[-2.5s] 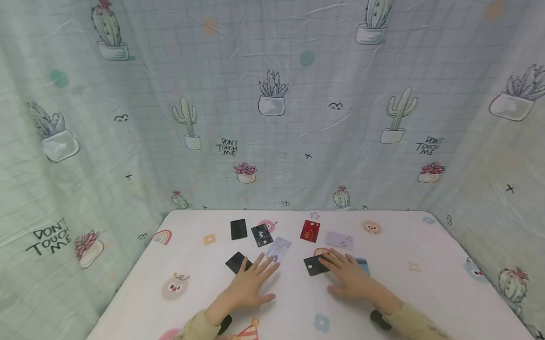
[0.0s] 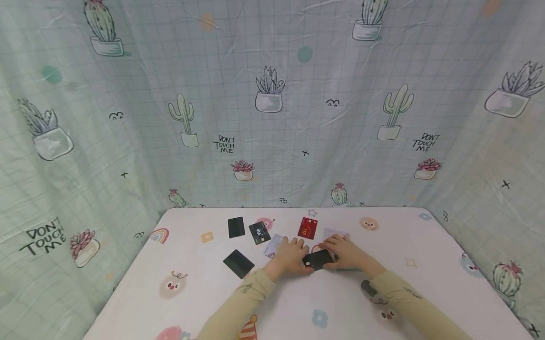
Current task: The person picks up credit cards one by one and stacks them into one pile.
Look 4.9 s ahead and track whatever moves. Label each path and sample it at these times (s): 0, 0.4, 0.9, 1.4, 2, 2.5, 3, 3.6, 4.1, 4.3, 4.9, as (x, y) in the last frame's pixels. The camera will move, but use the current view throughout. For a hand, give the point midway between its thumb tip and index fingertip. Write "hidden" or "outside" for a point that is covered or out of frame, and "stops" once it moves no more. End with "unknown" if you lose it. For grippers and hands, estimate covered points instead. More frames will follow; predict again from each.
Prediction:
black credit card with chip: (318, 260) (318, 260) (318, 260) (318, 261) (318, 261) (318, 261) (315, 264) (310, 266) (302, 268) (303, 270) (296, 280)
left hand: (308, 262) (310, 264) (311, 263) (311, 262) (311, 263) (311, 264) (308, 267) (301, 270) (292, 270) (291, 272) (285, 282)
right hand: (320, 258) (321, 260) (321, 260) (321, 261) (320, 261) (321, 263) (318, 264) (314, 268) (308, 272) (308, 273) (301, 282)

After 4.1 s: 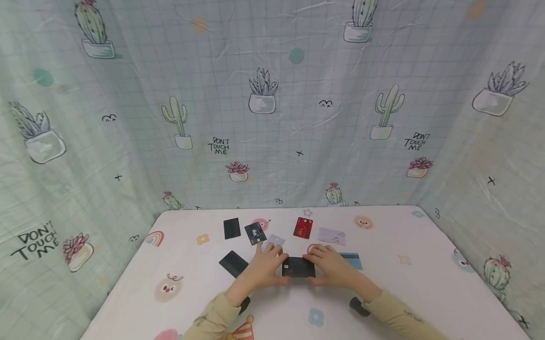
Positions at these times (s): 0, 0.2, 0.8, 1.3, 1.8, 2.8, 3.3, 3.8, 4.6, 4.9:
black credit card with chip: (298, 267) (298, 270) (291, 279) (289, 291) stops
left hand: (287, 270) (287, 271) (281, 282) (278, 295) (276, 298) (278, 298) (277, 299) (277, 298) (269, 273) (264, 258)
right hand: (304, 271) (303, 272) (297, 281) (293, 292) (290, 296) (293, 296) (293, 296) (295, 293) (296, 272) (294, 255)

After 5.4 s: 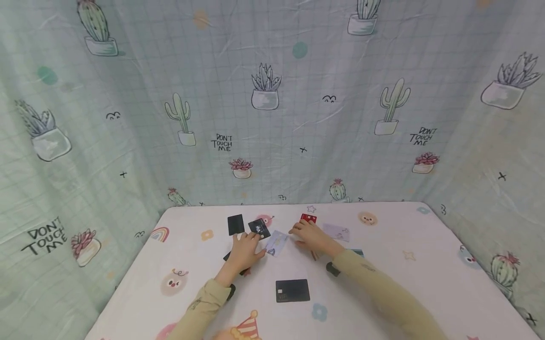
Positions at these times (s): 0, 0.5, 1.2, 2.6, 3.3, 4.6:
right hand: (291, 239) (279, 237) (274, 242) (278, 242) (277, 245) (278, 246)

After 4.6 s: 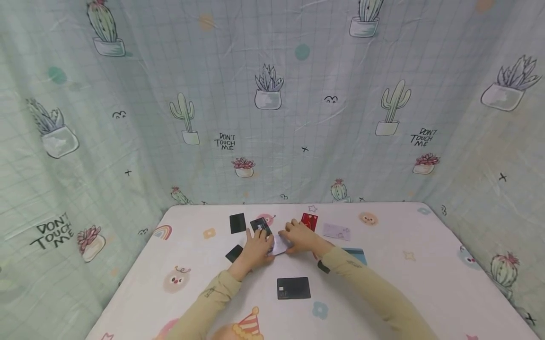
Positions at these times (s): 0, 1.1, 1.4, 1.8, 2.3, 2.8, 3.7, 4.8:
pale lavender credit card: (279, 245) (285, 252) (287, 252) (289, 254) (291, 260) (292, 270) (294, 282) (294, 287)
left hand: (271, 248) (276, 255) (276, 255) (278, 257) (279, 264) (280, 275) (284, 286) (284, 289)
right hand: (280, 245) (287, 254) (291, 253) (293, 255) (296, 262) (296, 271) (299, 283) (299, 288)

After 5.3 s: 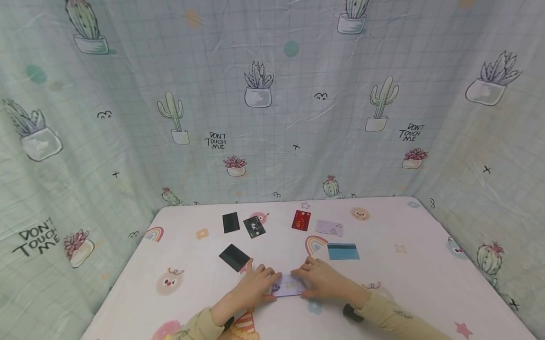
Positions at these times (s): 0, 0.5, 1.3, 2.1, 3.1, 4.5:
pale lavender credit card: (288, 285) (286, 286) (290, 284) (276, 285) stops
left hand: (278, 288) (277, 287) (277, 287) (279, 285) (294, 266) (326, 257)
right hand: (294, 286) (294, 286) (295, 286) (313, 282) (338, 271) (348, 255)

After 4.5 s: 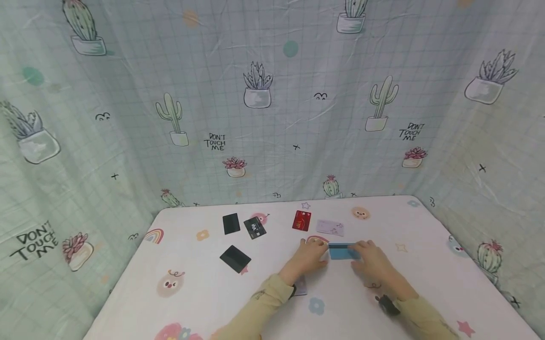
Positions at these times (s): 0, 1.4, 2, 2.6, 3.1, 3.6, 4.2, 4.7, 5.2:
left hand: (327, 257) (339, 251) (338, 251) (337, 253) (336, 255) (334, 258) (332, 261) stops

